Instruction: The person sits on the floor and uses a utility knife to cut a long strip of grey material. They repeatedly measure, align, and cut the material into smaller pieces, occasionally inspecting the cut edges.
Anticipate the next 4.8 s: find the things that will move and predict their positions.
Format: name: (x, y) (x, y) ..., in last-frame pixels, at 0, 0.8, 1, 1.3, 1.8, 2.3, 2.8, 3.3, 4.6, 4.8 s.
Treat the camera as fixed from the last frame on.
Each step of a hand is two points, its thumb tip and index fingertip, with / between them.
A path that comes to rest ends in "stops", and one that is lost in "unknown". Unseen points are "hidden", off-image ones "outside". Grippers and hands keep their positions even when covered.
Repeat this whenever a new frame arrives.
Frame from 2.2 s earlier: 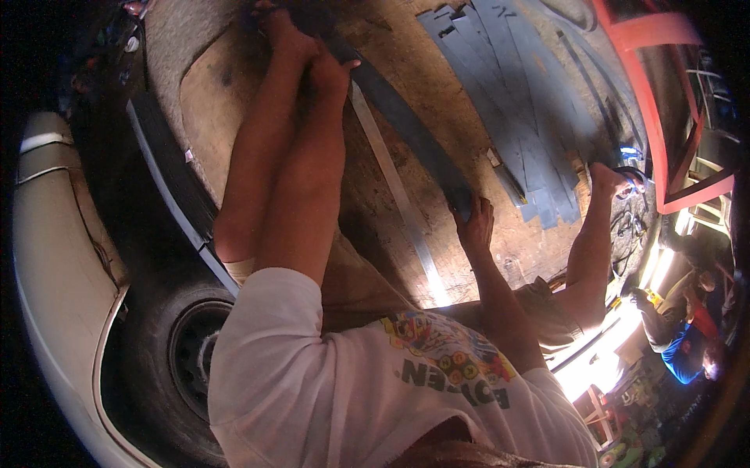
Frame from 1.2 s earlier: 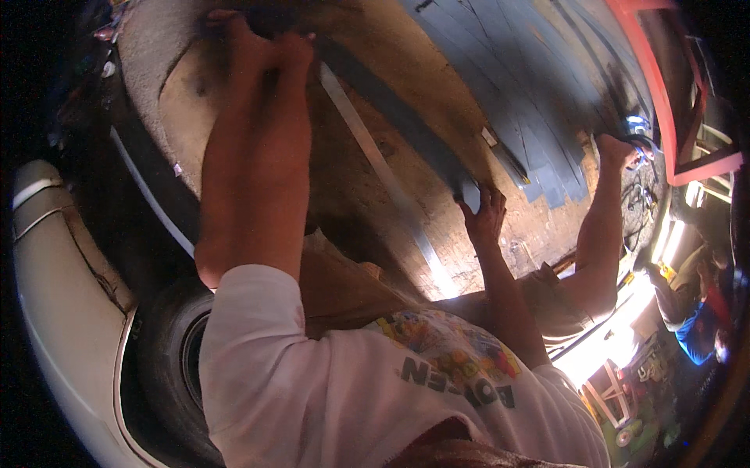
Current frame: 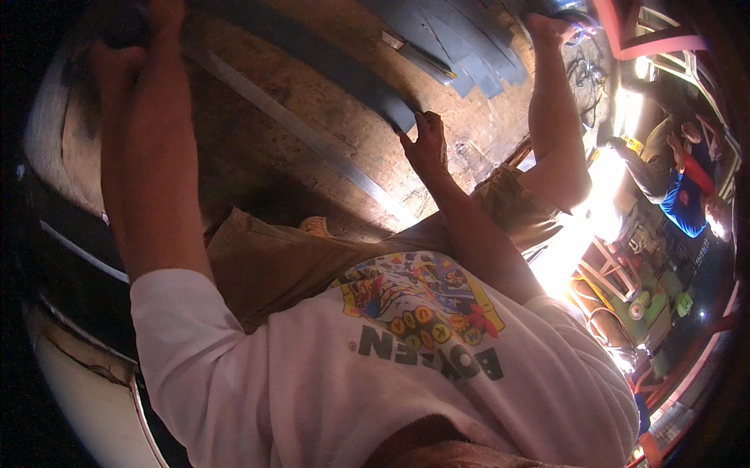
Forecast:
long grey strip: (307, 49) (280, 39) (269, 38) (274, 37) (272, 39) (301, 48) (305, 47) (341, 69) stops
left hand: outside outside outside outside (181, 1)/outside (172, 0)/(162, 1) outside/(163, 3) (234, 7)/(198, 6) (218, 80)/(179, 55) (223, 85)/(182, 63)
right hand: (401, 135)/(417, 113) (399, 133)/(416, 114) (400, 133)/(415, 114) (402, 133)/(417, 114) (401, 133)/(418, 110) (399, 133)/(417, 113) (400, 134)/(418, 113) (385, 136)/(391, 123) (449, 82)/(444, 71) (451, 114)/(449, 107)

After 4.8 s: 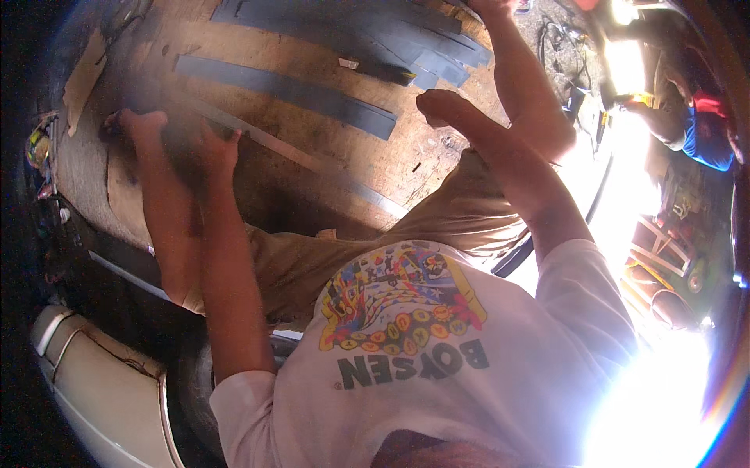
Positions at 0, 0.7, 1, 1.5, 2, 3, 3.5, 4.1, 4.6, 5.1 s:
utility knife: (379, 71) (379, 71) (379, 71) (379, 71) (379, 71) (379, 71) (379, 71) (372, 94) (405, 40) (439, 46)
pile of grey strips: (363, 28) (363, 28) (363, 28) (363, 36) (359, 9) (358, 2) outside (382, 40) stops
left hand: (235, 130)/(200, 117) (222, 128)/(194, 127) (211, 127)/(189, 127) (218, 126)/(193, 122) (222, 123)/(192, 123) (251, 112)/(220, 105) (250, 105)/(218, 99) (277, 103)/(247, 87) (332, 131)/(334, 110) (351, 125)/(353, 116)
right hand: (433, 113)/(430, 107) (452, 198)/(445, 192) (407, 233)/(383, 229) (374, 73)/(377, 59) (404, 43)/(414, 15) (259, 30)/(257, 24) (259, 16)/(255, 13) (374, 91)/(368, 80) (400, 36)/(404, 32) (433, 28)/(434, 19)

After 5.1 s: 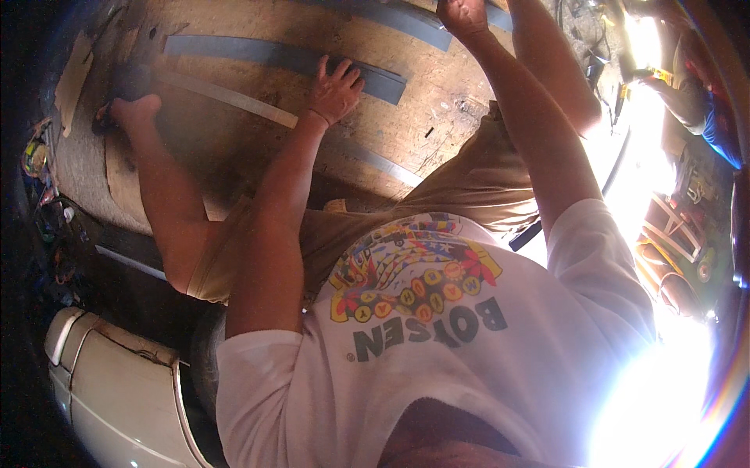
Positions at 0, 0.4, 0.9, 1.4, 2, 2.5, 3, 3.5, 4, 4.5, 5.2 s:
long grey strip: (289, 57) (289, 57) (289, 57) (289, 57) (289, 57) (289, 57) (289, 57) (296, 78) (270, 88) (78, 152) (95, 170)
long steel ruler: (291, 121) (291, 121) (291, 121) (291, 121) (291, 121) (291, 121) (291, 121) (291, 121) (291, 121) (287, 121) (283, 93)
utility knife: (451, 6) outside (296, 44) (296, 44) (359, 60) (411, 80) (414, 32) (403, 8) stops
left hand: (357, 89)/(359, 80) (357, 87)/(344, 64) (351, 77)/(301, 51) (351, 78)/(305, 51) (354, 69)/(298, 50) (351, 75)/(299, 51) (340, 92)/(325, 55) (320, 109)/(319, 75) (310, 111)/(315, 87) unknown
right hand: outside (406, 1)/(410, 10) (299, 46)/(301, 42) (302, 49)/(295, 39) (293, 44)/(292, 40) (418, 84)/(415, 81) (418, 45)/(416, 33) (389, 78)/(386, 63) (379, 83)/(379, 66) (342, 152)/(351, 134) (348, 123)/(355, 98)

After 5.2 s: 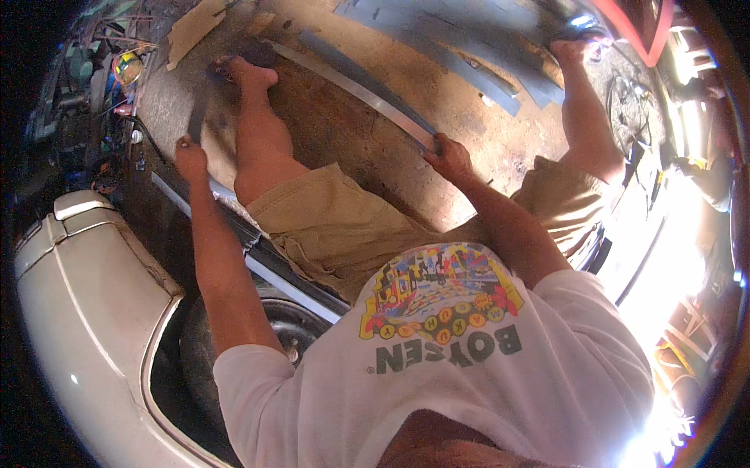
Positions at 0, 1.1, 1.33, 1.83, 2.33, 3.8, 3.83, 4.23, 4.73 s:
long grey strip: (369, 82) (369, 82) (365, 56) (376, 58) (383, 62) (388, 86) stops
long steel ruler: (389, 111) (389, 95) (372, 75) (378, 73) (386, 75) (391, 73) (391, 74) (396, 75) (414, 89)
left hand: (192, 132)/(187, 134) (397, 93)/(374, 80) (371, 63)/(346, 52) (374, 59)/(352, 48) (373, 57)/(347, 47) (372, 60)/(343, 48) (372, 60)/(343, 47) (374, 57)/(346, 47) (371, 56)/(341, 50)
right hand: (430, 156)/(440, 139) (443, 166)/(454, 144) (422, 134)/(430, 116) (431, 144)/(435, 121) (438, 146)/(443, 125) (445, 145)/(452, 126) (444, 146)/(451, 127) (444, 145)/(452, 125) (442, 140)/(450, 123)

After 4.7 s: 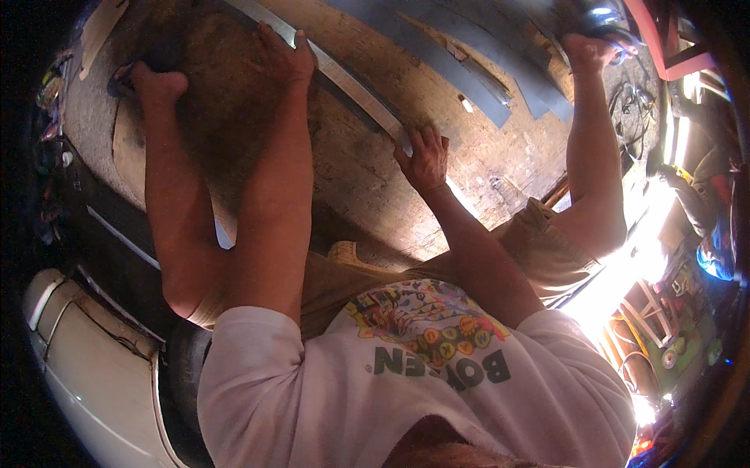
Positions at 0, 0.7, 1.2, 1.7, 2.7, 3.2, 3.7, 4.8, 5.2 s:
long steel ruler: (360, 94) (350, 87) (319, 68) (345, 84) (335, 77) (342, 83) (361, 97) (359, 106) (359, 106)
utility knife: (480, 71) (480, 71) (480, 71) (480, 71) (480, 71) (480, 71) (480, 71) (473, 63) (386, 50)
left hand: (301, 32)/(260, 28) (303, 34)/(263, 27) (304, 33)/(262, 26) (300, 32)/(261, 29) (301, 33)/(260, 27) (297, 32)/(262, 28) (336, 67)/(282, 39) (354, 97)/(300, 47) (360, 93)/(305, 44)
right hand: (397, 147)/(408, 126) (400, 145)/(407, 124) (403, 145)/(409, 122) (401, 145)/(408, 124) (399, 147)/(406, 124) (398, 147)/(405, 123) (413, 134)/(425, 113) (477, 80)/(485, 65) (386, 69)/(381, 40)

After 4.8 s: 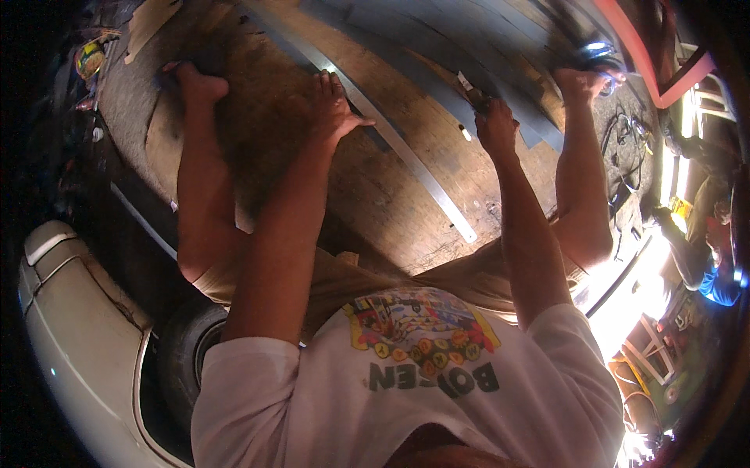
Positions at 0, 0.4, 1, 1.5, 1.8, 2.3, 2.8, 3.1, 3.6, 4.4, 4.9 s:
utility knife: (476, 98) (402, 82) (356, 77) (356, 78) (355, 73) (354, 70) (359, 78) (368, 89) (388, 111) (390, 115) (418, 149)
left hand: (373, 122)/(332, 73) (378, 120)/(336, 71) (376, 127)/(357, 78) (382, 122)/(346, 71) (381, 119)/(344, 71) (374, 122)/(354, 74) (382, 112)/(344, 70) (379, 111)/(345, 71) (378, 112)/(342, 72) (385, 123)/(359, 85) (389, 125)/(363, 88)
right hand: (480, 114)/(488, 101) (401, 99)/(399, 74) (358, 92)/(362, 84) (357, 101)/(362, 81) (351, 96)/(357, 73) (358, 89)/(363, 82) (364, 101)/(366, 84) (377, 110)/(378, 95) (395, 124)/(396, 113) (400, 133)/(398, 118) (430, 171)/(427, 149)

